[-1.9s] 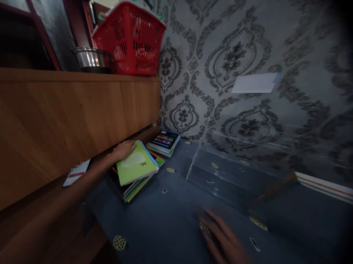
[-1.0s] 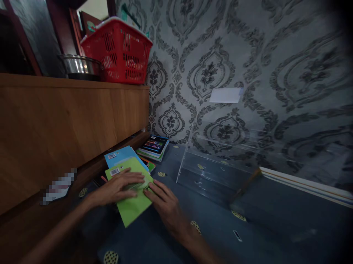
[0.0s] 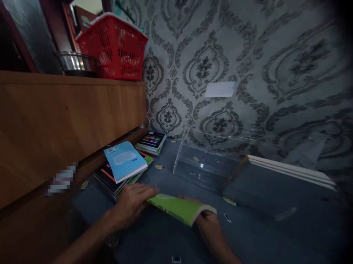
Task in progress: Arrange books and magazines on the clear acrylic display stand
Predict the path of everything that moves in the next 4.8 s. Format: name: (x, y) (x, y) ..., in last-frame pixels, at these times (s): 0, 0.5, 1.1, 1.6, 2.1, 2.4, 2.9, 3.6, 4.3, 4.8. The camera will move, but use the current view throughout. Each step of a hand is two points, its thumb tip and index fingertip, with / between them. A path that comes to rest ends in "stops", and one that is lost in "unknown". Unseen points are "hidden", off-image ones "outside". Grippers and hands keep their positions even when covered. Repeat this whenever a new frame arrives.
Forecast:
green-backed book with girl and butterfly cover: (181, 208) (177, 197) (177, 217) (176, 218) (176, 218) (176, 218) (176, 218) (176, 218) (176, 218) (175, 215)
left hand: (153, 197)/(161, 193) (162, 181)/(166, 186) (160, 197)/(161, 189) (160, 194)/(160, 188) (160, 194)/(160, 185) (167, 194)/(168, 187) (194, 229)/(201, 224) (170, 261)/(178, 222) (165, 228)/(162, 199) (163, 195)/(157, 180)
right hand: (186, 205)/(180, 201) (186, 204)/(179, 198) (187, 220)/(185, 206) (166, 197)/(159, 184) (187, 197)/(181, 186) (197, 196)/(187, 186) (199, 196)/(188, 187) (188, 209)/(184, 197) (189, 237)/(186, 214) (188, 232)/(186, 210)

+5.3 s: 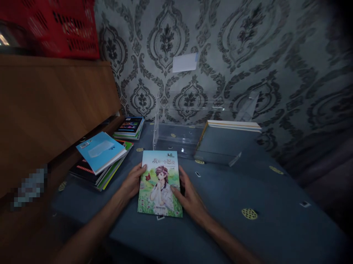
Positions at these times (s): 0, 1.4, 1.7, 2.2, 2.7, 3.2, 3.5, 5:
green-backed book with girl and butterfly cover: (161, 182) (165, 185) (165, 185) (165, 184) (165, 178) (165, 172) (164, 167) (161, 175)
left hand: (150, 166)/(151, 163) (154, 180)/(159, 167) (155, 179)/(159, 168) (154, 179)/(159, 167) (155, 175)/(161, 166) (155, 166)/(160, 158) (156, 163)/(159, 155) (150, 165)/(152, 160)
right hand: (173, 186)/(179, 165) (178, 181)/(175, 180) (178, 181)/(176, 182) (178, 180)/(176, 181) (179, 177)/(175, 178) (178, 170)/(174, 171) (178, 166)/(173, 167) (171, 173)/(170, 174)

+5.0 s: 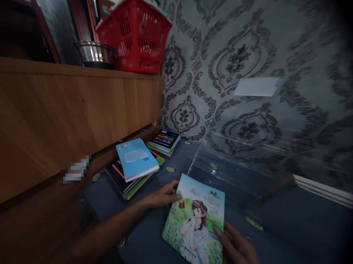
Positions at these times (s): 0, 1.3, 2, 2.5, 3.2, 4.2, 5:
green-backed book with girl and butterfly cover: (197, 220) (232, 167) (228, 170) (222, 175) (225, 176) (238, 178) (243, 180)
left hand: (184, 199)/(184, 189) (209, 157)/(209, 144) (209, 161)/(208, 149) (201, 165)/(201, 163) (200, 168)/(200, 171) (209, 173)/(208, 176) (211, 177)/(209, 174)
right hand: (213, 226)/(206, 221) (250, 182)/(242, 171) (247, 184)/(240, 176) (239, 189)/(234, 186) (242, 192)/(237, 190) (251, 223)/(246, 203) (241, 216)/(235, 196)

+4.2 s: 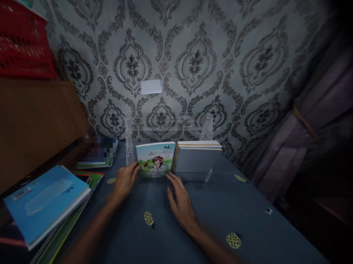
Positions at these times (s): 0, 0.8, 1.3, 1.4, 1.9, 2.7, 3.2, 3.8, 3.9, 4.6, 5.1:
blue-backed book with girl painter cover: (47, 202) (47, 202) (47, 202) (47, 202) (47, 202) (38, 201) (44, 196) (38, 197) (38, 199) (48, 203) (85, 225)
left hand: (139, 166)/(140, 168) (143, 167)/(141, 165) (146, 168)/(145, 172) (147, 169)/(146, 173) (146, 174)/(148, 173) (89, 192)/(95, 184) (70, 201)/(65, 191) (58, 207)/(62, 202) (59, 210)/(63, 205) (41, 238)/(53, 212) (90, 261)/(98, 231)
right hand: (169, 188)/(164, 175) (166, 185)/(159, 173) (162, 181)/(155, 170) (162, 181)/(155, 170) (161, 182)/(155, 169) (158, 187)/(152, 179) (158, 187)/(153, 182) (157, 189)/(153, 184) (158, 189)/(153, 184) (151, 197)/(146, 194) (123, 219)/(119, 206)

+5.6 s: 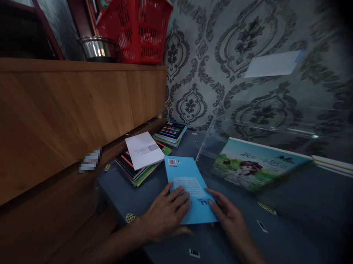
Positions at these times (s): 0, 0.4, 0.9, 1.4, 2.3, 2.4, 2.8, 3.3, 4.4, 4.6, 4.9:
blue-backed book with girl painter cover: (189, 188) (193, 196) (220, 184) (207, 221) (203, 226) stops
left hand: (193, 236)/(192, 203) (177, 207)/(188, 195) (188, 182)/(183, 188) (188, 201)/(183, 187) (189, 199)/(193, 181) (189, 198)/(194, 182) (193, 200)/(208, 192) (206, 263)/outside (147, 166)/(148, 152) (146, 166)/(146, 156) (161, 174)/(163, 163)
right hand: (206, 198)/(204, 191) (211, 203)/(204, 195) (256, 217)/(225, 200) (220, 227)/(222, 234) (213, 205)/(215, 190) (213, 206)/(214, 190) (227, 203)/(219, 186) (228, 202)/(219, 187) (220, 203)/(214, 190) stops

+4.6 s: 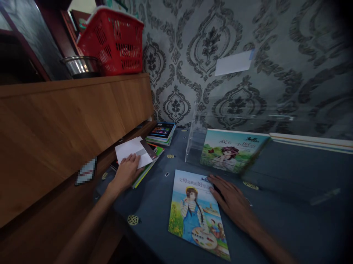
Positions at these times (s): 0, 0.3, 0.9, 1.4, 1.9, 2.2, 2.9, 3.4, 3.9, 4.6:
thin white book with grey patch: (132, 153) (132, 156) (133, 158) (133, 158) (132, 155) (131, 154) (121, 147) (127, 153) stops
dark-backed book with purple fantasy cover: (149, 150) (149, 150) (149, 150) (149, 150) (149, 150) (149, 150) (147, 156) (169, 166) (181, 181) (156, 162)
left hand: (141, 167)/(140, 158) (155, 172)/(156, 162) (196, 200)/(194, 183) (203, 235)/(202, 202) (145, 168)/(143, 156) (136, 169)/(137, 163) (119, 158)/(122, 160) (141, 171)/(140, 163) (165, 185)/(175, 176) (138, 166)/(149, 156)
right hand: (211, 190)/(205, 179) (211, 189)/(205, 180) (213, 191)/(206, 180) (210, 193)/(207, 180) (206, 188)/(203, 179) (158, 161)/(158, 159) (158, 157)/(163, 160) (186, 170)/(191, 173) (201, 187)/(205, 187) (166, 213)/(163, 205)

